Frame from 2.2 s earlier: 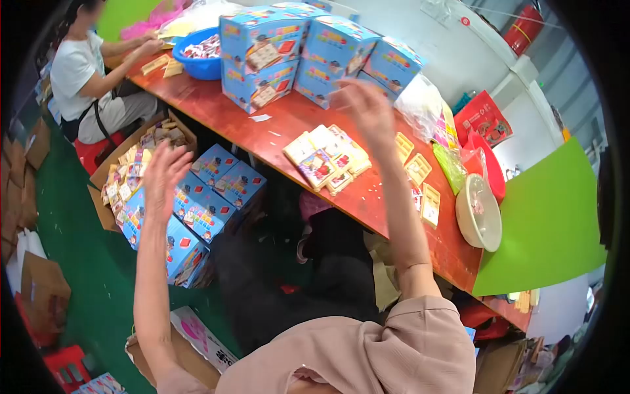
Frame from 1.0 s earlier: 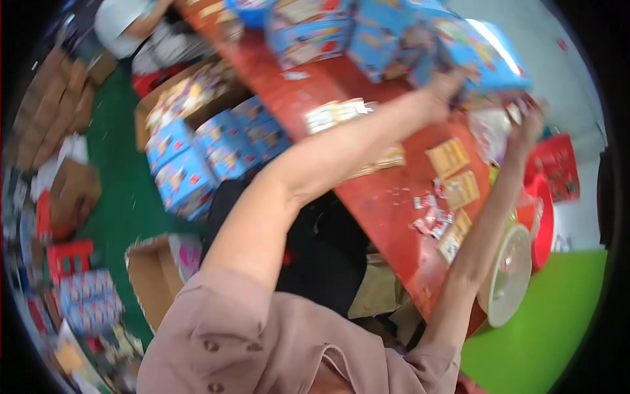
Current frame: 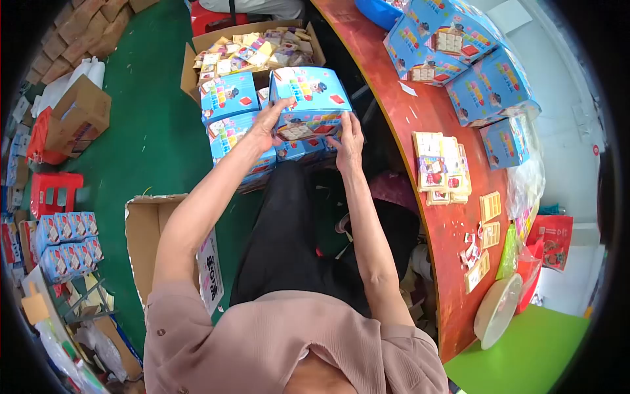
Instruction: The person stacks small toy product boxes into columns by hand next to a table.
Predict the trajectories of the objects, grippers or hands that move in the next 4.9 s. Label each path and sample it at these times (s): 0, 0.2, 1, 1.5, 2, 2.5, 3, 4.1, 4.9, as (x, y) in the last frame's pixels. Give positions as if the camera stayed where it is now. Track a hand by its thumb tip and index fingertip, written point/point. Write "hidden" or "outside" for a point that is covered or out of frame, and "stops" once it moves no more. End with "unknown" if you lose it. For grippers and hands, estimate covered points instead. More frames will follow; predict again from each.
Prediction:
blue toy product box: (309, 100) (321, 93) (334, 79) (340, 78) stops
blue toy product box: (497, 84) (497, 84) (497, 84) (497, 84) (513, 89) (528, 112) (341, 90) (296, 75) (287, 77)
left hand: (294, 99)/(287, 102) (310, 88)/(305, 94) (328, 88)/(310, 90) (423, 71)/(417, 72) (539, 87)/(514, 79) (529, 126)/(521, 103) (329, 118)/(305, 95) (284, 81)/(269, 74) (275, 89)/(269, 82)
right hand: (347, 113)/(347, 112) (352, 105)/(352, 106) (350, 101)/(362, 100) (531, 145)/(523, 133) (550, 112)/(531, 104) (557, 163)/(552, 154) (390, 122)/(391, 111) (326, 88)/(329, 87) (311, 87)/(319, 84)

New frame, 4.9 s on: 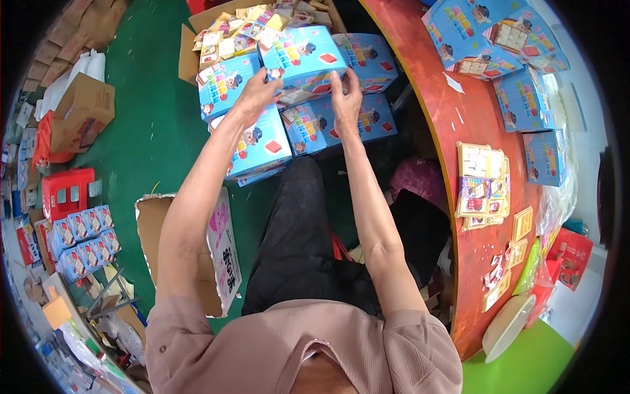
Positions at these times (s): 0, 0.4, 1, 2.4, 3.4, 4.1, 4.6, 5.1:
blue toy product box: (301, 61) (306, 76) (303, 66) (300, 70) stops
blue toy product box: (492, 25) (492, 25) (492, 25) hidden (387, 127) (393, 119) stops
blue toy product box: (539, 44) (539, 44) (539, 44) (539, 44) (539, 44) (539, 44) (539, 44) (546, 57)
left hand: (285, 78)/(278, 68) (295, 107)/(297, 62) (293, 92)/(310, 68) unknown
right hand: (333, 75)/(342, 69) (330, 108)/(343, 101) (324, 112)/(329, 103) unknown

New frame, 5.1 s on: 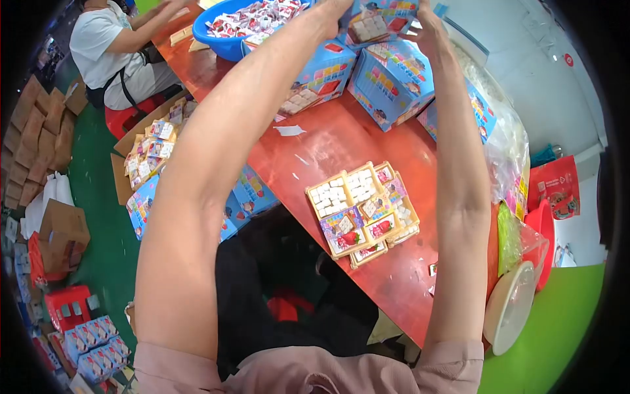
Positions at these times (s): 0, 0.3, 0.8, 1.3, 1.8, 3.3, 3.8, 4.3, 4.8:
blue toy product box: (379, 18) (326, 52) (189, 194) (208, 217) (210, 218) stops
blue toy product box: (476, 114) (476, 114) (476, 114) (476, 114) (476, 114) (476, 114) (476, 114) (476, 114) (447, 121)

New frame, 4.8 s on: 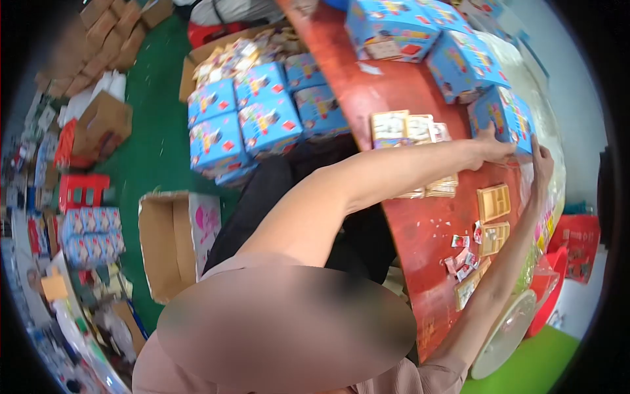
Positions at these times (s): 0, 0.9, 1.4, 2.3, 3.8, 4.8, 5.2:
blue toy product box: (502, 120) (416, 51) (248, 73) (263, 61) stops
blue toy product box: (390, 30) (390, 30) (390, 30) (390, 30) (275, 104) stops
blue toy product box: (467, 65) (467, 65) (467, 65) (467, 65) (467, 65) (461, 64) (466, 49)
left hand: (518, 150)/(487, 120) (322, 138)/(329, 81) (209, 99)/(212, 90) (273, 35)/(272, 34) (240, 117)/(234, 107) (465, 61)/(441, 58) (436, 47)/(431, 35)
right hand: (533, 137)/(534, 147) (462, 129)/(503, 114) (249, 86)/(266, 75) (375, 6)/(394, 6) (288, 119)/(304, 110) (498, 80)/(495, 86) (498, 75)/(506, 74)

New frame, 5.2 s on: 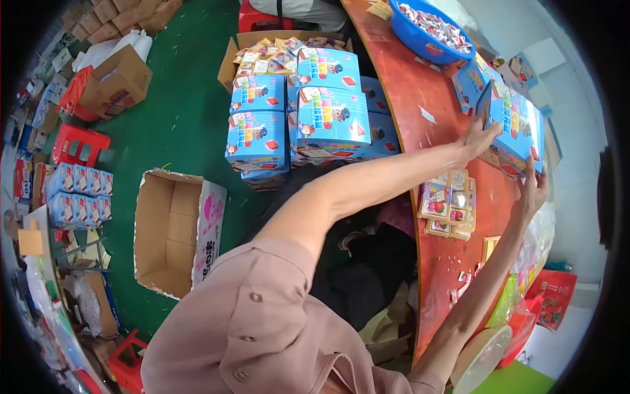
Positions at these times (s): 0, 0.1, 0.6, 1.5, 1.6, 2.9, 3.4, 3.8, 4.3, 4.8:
blue toy product box: (512, 128) (507, 105) (257, 42) (262, 68) stops
blue toy product box: (474, 84) (474, 84) (474, 84) (474, 84) (474, 84) (480, 94) (284, 80) (255, 122) stops
left hand: (499, 127)/(493, 111) (493, 106)/(488, 86) (222, 49)/(238, 47) (280, 50)/(261, 32) (320, 50)/(304, 30) (467, 82)/(463, 71) (211, 107)/(235, 93) (216, 131)/(221, 122) (197, 130)/(201, 125) (207, 124)/(220, 118)
right hand: (530, 158)/(534, 157) (529, 145)/(533, 142) (275, 44)/(299, 38) (460, 50)/(467, 50) (494, 72)/(501, 76) (510, 121)/(508, 120) (314, 110)/(331, 97) (264, 137)/(283, 125) (353, 143)/(364, 135) (367, 139)/(356, 132)

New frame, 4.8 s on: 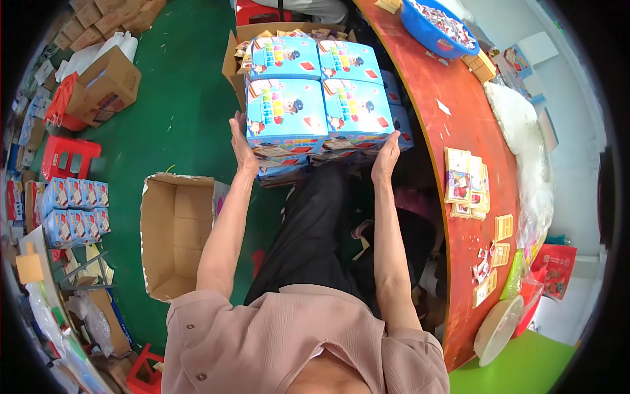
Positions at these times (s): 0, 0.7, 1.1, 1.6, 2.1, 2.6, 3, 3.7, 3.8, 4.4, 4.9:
left hand: (230, 119)/(239, 113) outside/(66, 299) unknown
right hand: (398, 132)/(383, 124) (366, 193)/(366, 190) (366, 200)/(367, 198) (386, 203)/(384, 200) (382, 205)/(380, 208) (391, 219)/(390, 217) (396, 223)/(397, 222) (385, 209)/(384, 207) (385, 208)/(384, 206) (377, 207)/(378, 200) (359, 217)/(359, 211)

